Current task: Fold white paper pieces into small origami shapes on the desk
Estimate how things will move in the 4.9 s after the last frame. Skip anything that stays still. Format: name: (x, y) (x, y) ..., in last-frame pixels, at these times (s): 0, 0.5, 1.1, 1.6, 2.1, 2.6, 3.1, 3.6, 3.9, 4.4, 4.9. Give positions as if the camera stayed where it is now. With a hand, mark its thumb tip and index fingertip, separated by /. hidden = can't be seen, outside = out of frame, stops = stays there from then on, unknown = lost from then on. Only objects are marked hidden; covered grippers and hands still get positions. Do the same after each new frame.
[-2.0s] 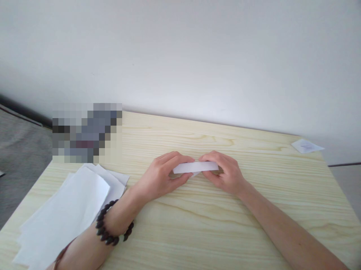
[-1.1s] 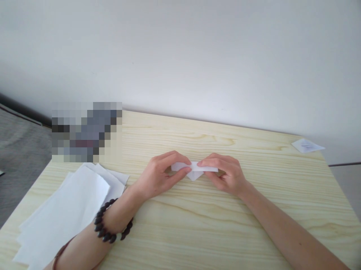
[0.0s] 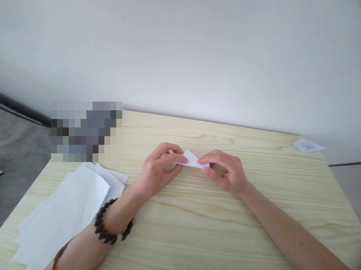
left hand: (181, 162)/(187, 164) (185, 164)/(189, 161) (180, 157)/(182, 158) (186, 166)/(191, 164) (186, 166)/(190, 164) (186, 167)/(193, 167) (190, 172)/(191, 175) (189, 171)/(192, 171) stops

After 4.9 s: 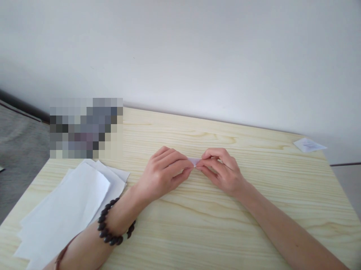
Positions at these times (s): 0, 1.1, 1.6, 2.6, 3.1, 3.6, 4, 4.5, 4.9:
folded white origami paper: (193, 161) (192, 161) (194, 159) (194, 158) (191, 161) (191, 166) (185, 187) (183, 189) (181, 192)
left hand: (189, 167)/(191, 170) (190, 169)/(197, 167) (183, 162)/(195, 154) (185, 162)/(193, 158) (188, 164)/(192, 159) (193, 173)/(193, 161) (195, 171)/(197, 176) stops
right hand: (200, 168)/(198, 167) (200, 166)/(198, 164) (203, 164)/(200, 160) (206, 160)/(205, 156) (203, 164)/(201, 163) (205, 161)/(205, 157) (198, 176)/(195, 171) (199, 175)/(197, 171) (200, 174)/(197, 174)

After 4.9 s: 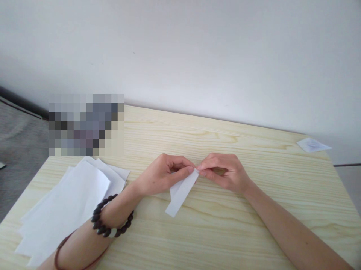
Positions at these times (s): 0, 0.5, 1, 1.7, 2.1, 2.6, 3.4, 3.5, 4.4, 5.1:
folded white origami paper: (181, 191) (179, 193) (182, 193) (181, 194) (199, 153) (197, 160) (200, 163) (200, 163) (200, 159) (202, 158)
left hand: (196, 171)/(198, 177) (195, 173)/(194, 181) (195, 176)/(196, 181) (196, 176)/(196, 182) (193, 164)/(189, 151) (191, 161)/(180, 158) (191, 161)/(187, 160) (190, 161)/(187, 159) (188, 160)/(190, 162) (189, 157)/(189, 152)
right hand: (201, 173)/(198, 173) (200, 177)/(198, 173) (201, 178)/(206, 185) (203, 177)/(205, 183) (222, 153)/(221, 163) (206, 165)/(207, 164) (205, 170)/(202, 168) (206, 169)/(203, 167) (206, 163)/(204, 161) (205, 160)/(209, 157)

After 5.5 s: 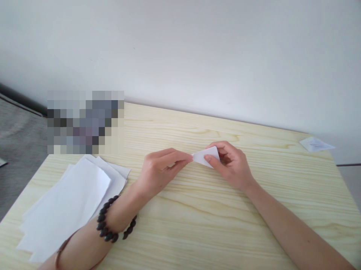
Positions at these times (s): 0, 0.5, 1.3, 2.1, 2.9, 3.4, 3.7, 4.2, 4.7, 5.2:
folded white origami paper: (205, 156) (202, 158) (204, 157) (198, 150) (195, 153) (193, 156) (191, 158) (189, 159) (187, 162) (193, 168)
left hand: (188, 161)/(192, 161) (188, 152)/(189, 155) (193, 163)/(192, 166) (191, 157)/(188, 160) (196, 170)/(192, 137) (194, 172)/(194, 142) (196, 172)/(193, 145) (197, 168)/(194, 148) (195, 170)/(196, 149) (199, 178)/(198, 150)
right hand: (206, 158)/(207, 152) (206, 159)/(206, 153) (203, 160)/(202, 151) (213, 150)/(207, 166) (212, 152)/(214, 175) (208, 161)/(215, 181) (209, 164)/(207, 167) (202, 164)/(206, 156) (201, 166)/(205, 163) (205, 164)/(203, 163)

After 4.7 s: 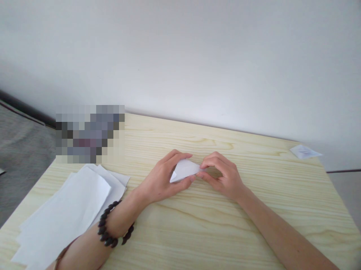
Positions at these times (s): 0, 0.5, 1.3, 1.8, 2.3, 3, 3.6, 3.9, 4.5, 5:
folded white origami paper: (185, 170) (191, 175) (195, 170) (194, 172) (190, 178) (194, 166) (193, 168) (193, 168) (193, 172) (191, 178)
left hand: (193, 178)/(193, 157) (196, 185)/(195, 158) (193, 175)/(190, 161) (191, 175)/(192, 160) (182, 178)/(192, 162) (191, 169)/(194, 152) (190, 164)/(190, 154) (191, 164)/(192, 156) (193, 168)/(192, 159) (194, 167)/(196, 167)
right hand: (198, 173)/(201, 170) (202, 172)/(199, 171) (202, 172)/(200, 174) (202, 171)/(202, 166) (197, 178)/(200, 179) (206, 170)/(199, 166) (207, 171)/(194, 171) (208, 172)/(193, 171) (202, 171)/(206, 177) (200, 177)/(207, 185)

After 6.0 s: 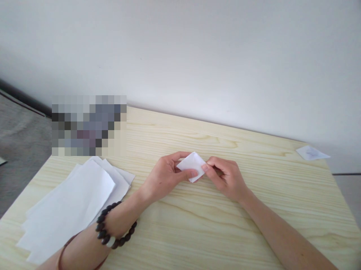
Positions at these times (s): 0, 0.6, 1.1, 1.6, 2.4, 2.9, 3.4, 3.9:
folded white origami paper: (193, 167) (199, 183) (198, 176) (194, 166) (198, 163) (195, 162) (193, 161) (193, 164)
left hand: (200, 173)/(197, 159) (200, 188)/(199, 188) (199, 172)/(201, 185) (202, 175)/(200, 168) (190, 170)/(195, 162) (186, 162)/(192, 159) (185, 163)/(190, 161) (186, 161)/(188, 160)
right hand: (204, 167)/(209, 177) (205, 173)/(208, 182) (206, 171)/(215, 182) (203, 172)/(215, 183) (206, 163)/(217, 179) (207, 163)/(199, 160) stops

